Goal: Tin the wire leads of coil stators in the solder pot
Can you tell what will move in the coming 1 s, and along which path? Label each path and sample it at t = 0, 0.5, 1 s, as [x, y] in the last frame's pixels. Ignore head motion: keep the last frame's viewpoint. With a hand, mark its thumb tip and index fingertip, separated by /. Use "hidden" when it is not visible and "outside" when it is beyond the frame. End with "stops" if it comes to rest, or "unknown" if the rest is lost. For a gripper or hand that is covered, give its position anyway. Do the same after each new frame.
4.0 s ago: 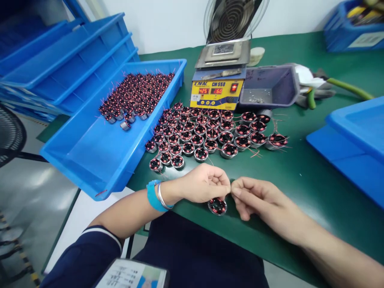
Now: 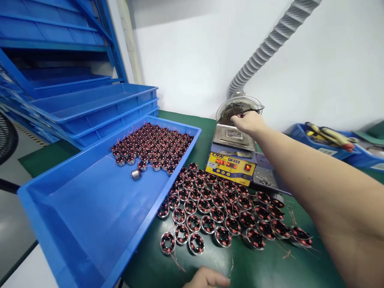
copper-wound coil stator: [239, 117] [243, 116] [260, 113]
right hand: [232, 117]/[236, 122] [236, 115]/[237, 121] [255, 104]/[254, 113]

